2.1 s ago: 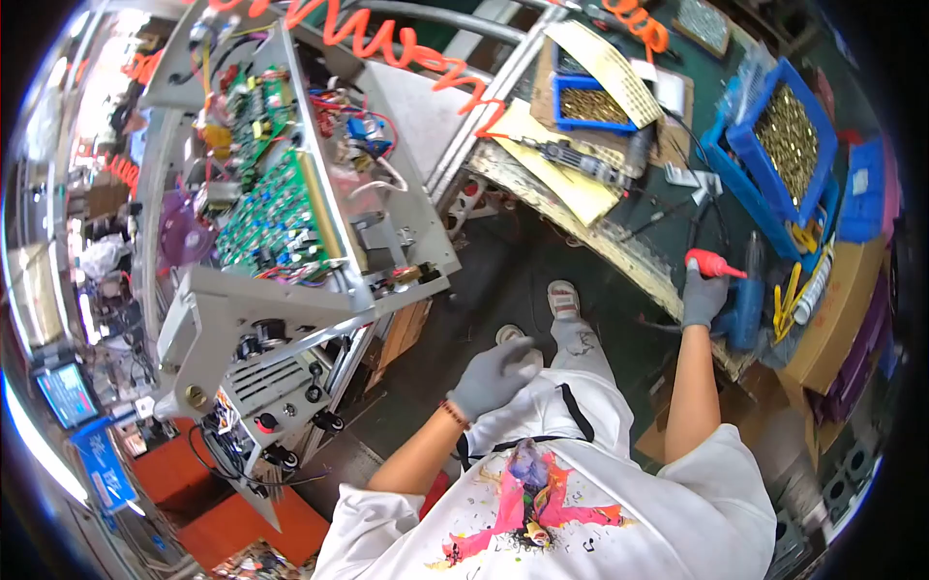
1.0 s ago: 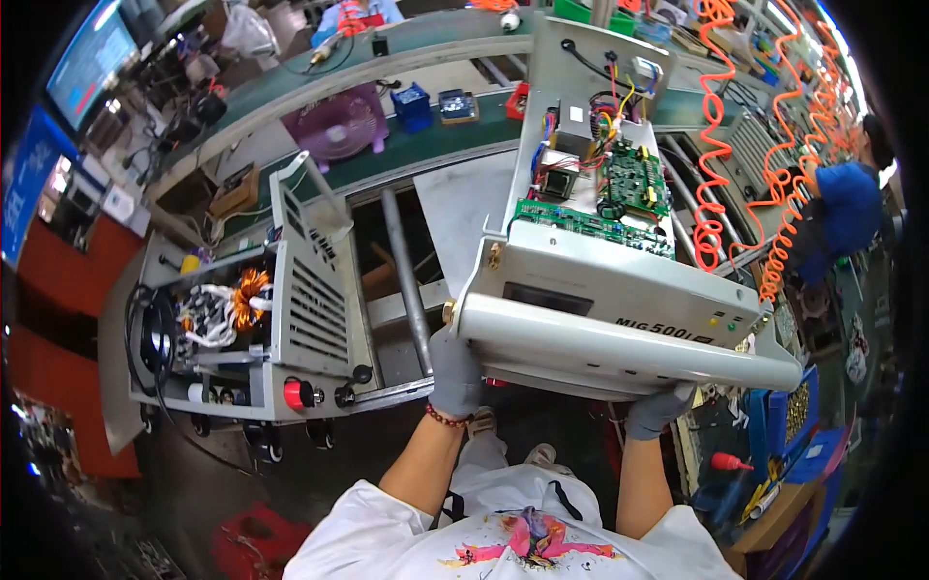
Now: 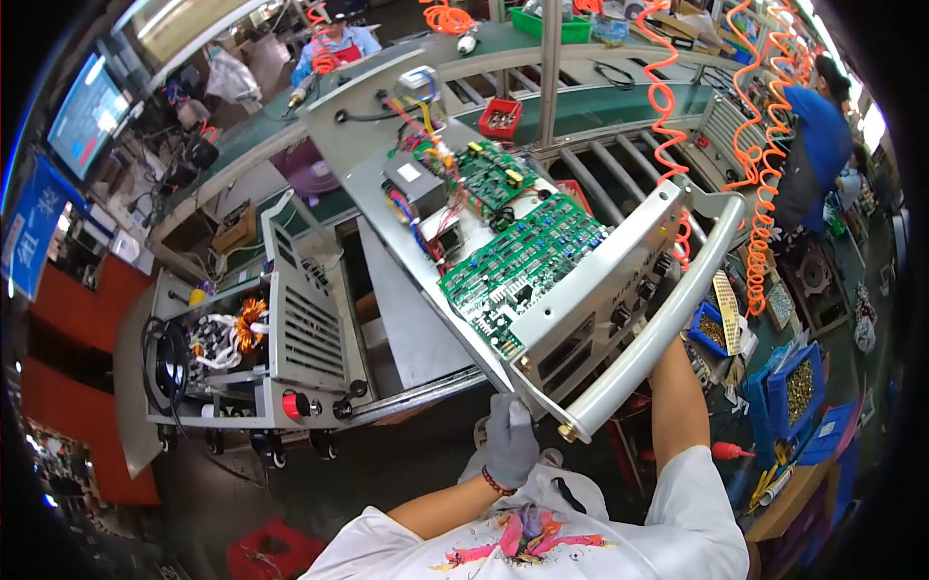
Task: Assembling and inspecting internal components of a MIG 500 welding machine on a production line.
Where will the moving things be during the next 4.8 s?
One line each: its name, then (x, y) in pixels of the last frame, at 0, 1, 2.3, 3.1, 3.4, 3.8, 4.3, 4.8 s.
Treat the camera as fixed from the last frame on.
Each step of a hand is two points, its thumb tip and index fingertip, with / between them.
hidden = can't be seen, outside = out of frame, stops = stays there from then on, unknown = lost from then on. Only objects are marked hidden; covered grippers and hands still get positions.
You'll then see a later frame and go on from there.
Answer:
grey MIG 500 welding machine: (493, 239) (485, 242) (465, 235) (560, 234) stops
left hand: (518, 405)/(527, 406) (290, 198)/(284, 191) (362, 388)/(345, 388) (582, 407)/(579, 400) (590, 418)/(589, 411) (594, 412)/(589, 404) (599, 287)/(594, 274) (573, 277)/(569, 265)
right hand: (665, 279)/(659, 262) (616, 345)/(631, 331) (661, 302)/(676, 285) (779, 361)/(780, 351) (713, 308)/(708, 300) (708, 303)/(707, 297) (722, 285)/(723, 287) (710, 354)/(702, 355)

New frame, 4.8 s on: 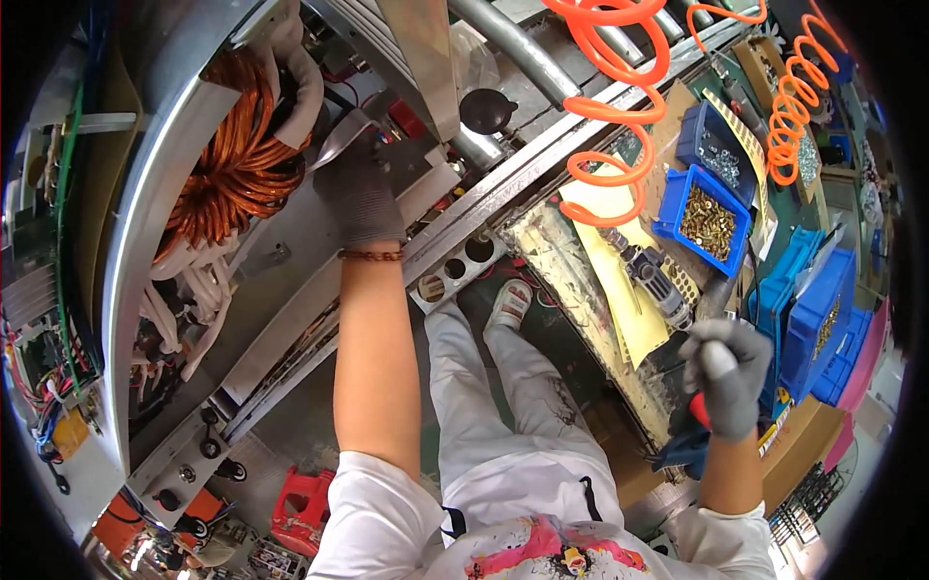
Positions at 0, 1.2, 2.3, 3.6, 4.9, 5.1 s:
left hand: (385, 151)/(371, 129) (362, 149)/(367, 136) (388, 135)/(372, 126) (422, 131)/(420, 129) (433, 228)/(414, 219) (516, 388)/(520, 362)
right hand: (712, 348)/(694, 334) (577, 439)/(563, 429) (577, 436)/(562, 425) (542, 429)/(528, 418) (568, 402)/(562, 390) (547, 385)/(536, 374)

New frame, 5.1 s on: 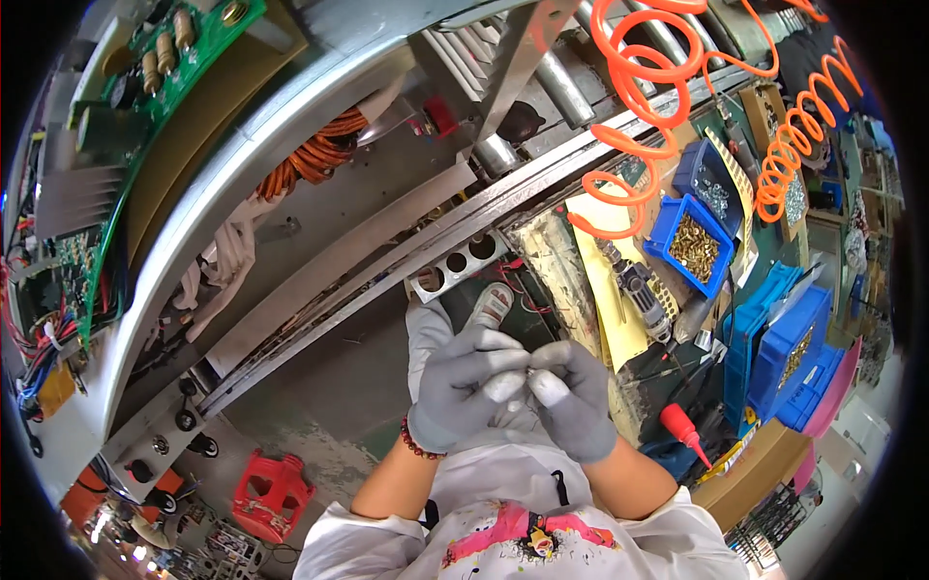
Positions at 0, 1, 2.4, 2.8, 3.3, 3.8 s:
left hand: (514, 375)/(520, 350) (470, 124)/(469, 106) (392, 121)/(384, 102) (369, 118)/(357, 112) (382, 119)/(368, 96) (434, 119)/(403, 104)
right hand: (541, 375)/(532, 364) (518, 420)/(515, 381) (571, 417)/(575, 383) (598, 402)/(600, 379) (643, 351)/(663, 323) (630, 313)/(651, 275)

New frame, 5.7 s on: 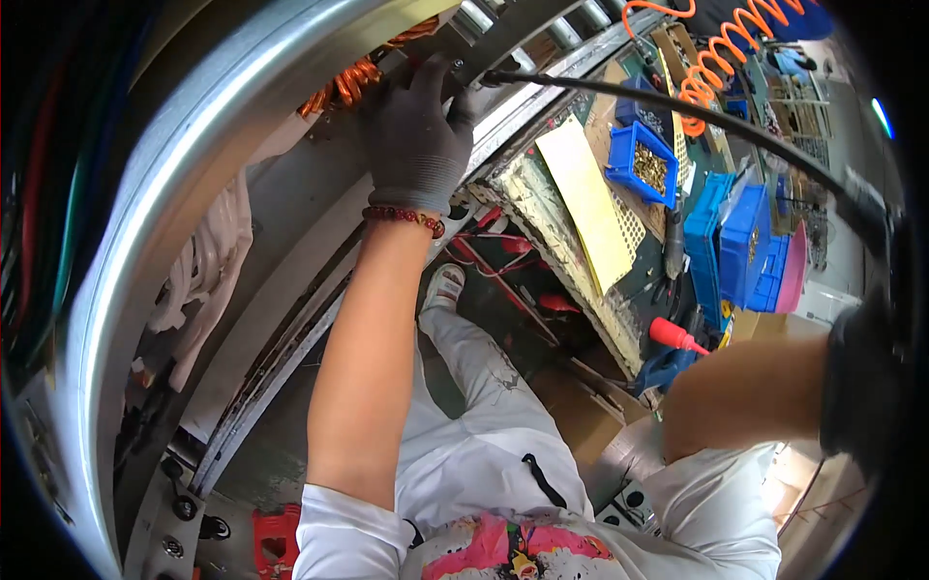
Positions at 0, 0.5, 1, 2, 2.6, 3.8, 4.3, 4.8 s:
pneumatic screwdriver with long bit: hidden hidden hidden hidden (861, 351) (601, 123) (583, 124) (558, 111)
left hand: (466, 88)/(446, 59) (454, 88)/(445, 71) (451, 85)/(443, 65) (457, 76)/(452, 66) (464, 67)/(445, 54) (362, 397)/(342, 377) unknown

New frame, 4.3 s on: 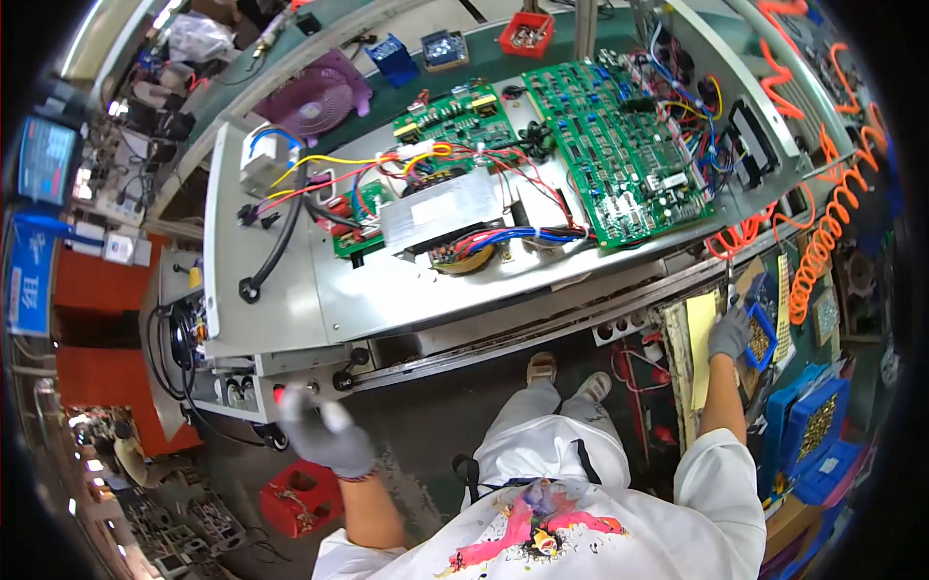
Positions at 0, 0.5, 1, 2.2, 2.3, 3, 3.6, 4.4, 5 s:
grey MIG 500 welding machine: (493, 196) (493, 196) (493, 196) (520, 181) (505, 174) (470, 201) (464, 209) (474, 246) (569, 233)
pneumatic screwdriver with long bit: (732, 302) (723, 288) (713, 295) hidden hidden (723, 302) stops
left hand: (327, 403)/(297, 386) (270, 324)/(252, 320) (259, 321)/(255, 324) (316, 364)/(296, 346) (355, 399)/(328, 378) (233, 350)/(258, 321) (295, 389)/(314, 354) (349, 368)/(337, 361) (472, 409)/(462, 408)
right hand: (720, 315)/(742, 297) (722, 294)/(722, 283) (713, 300)/(713, 277) (725, 123)/(724, 111) (682, 80)/(691, 71) (547, 214)/(572, 174) (548, 183)/(552, 157) (622, 318)/(618, 307) (711, 407)/(724, 398)

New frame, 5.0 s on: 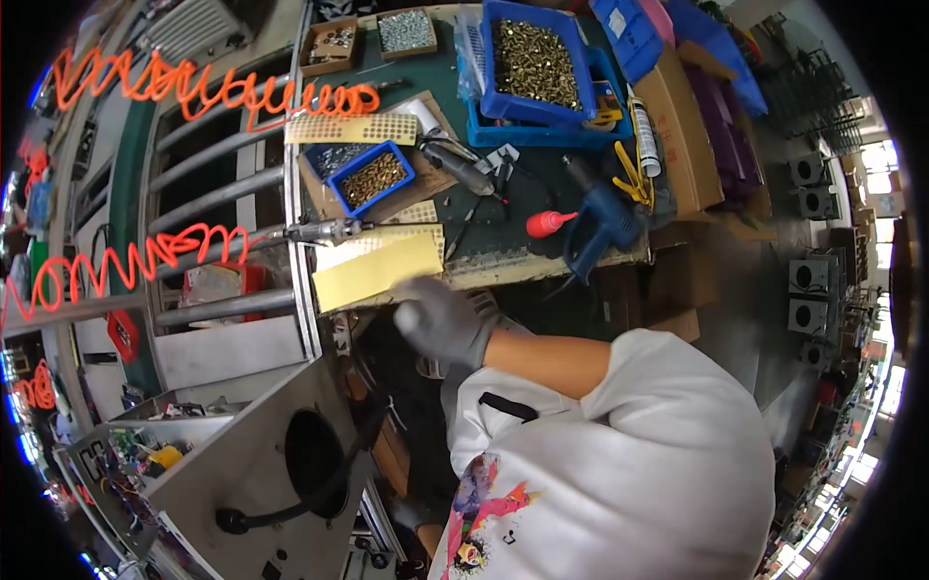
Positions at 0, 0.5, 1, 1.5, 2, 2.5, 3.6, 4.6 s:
clipped stack of label sheets: (418, 117) (418, 117) (410, 108) (424, 116) (388, 108) (401, 110) (405, 61) (392, 334)
left hand: (421, 473)/(421, 477) (440, 321)/(435, 312) (473, 318)/(460, 308) (446, 330)/(436, 320) (437, 356)/(426, 346) (435, 362)/(422, 353) (435, 315)/(422, 300) (386, 441)/(299, 426)
right hand: (398, 315)/(394, 290) (449, 217)/(468, 187) (418, 120)/(424, 102) (447, 123)/(455, 103) (411, 120)/(384, 93) (404, 119)/(402, 89) (430, 33)/(432, 37) (420, 307)/(401, 324)

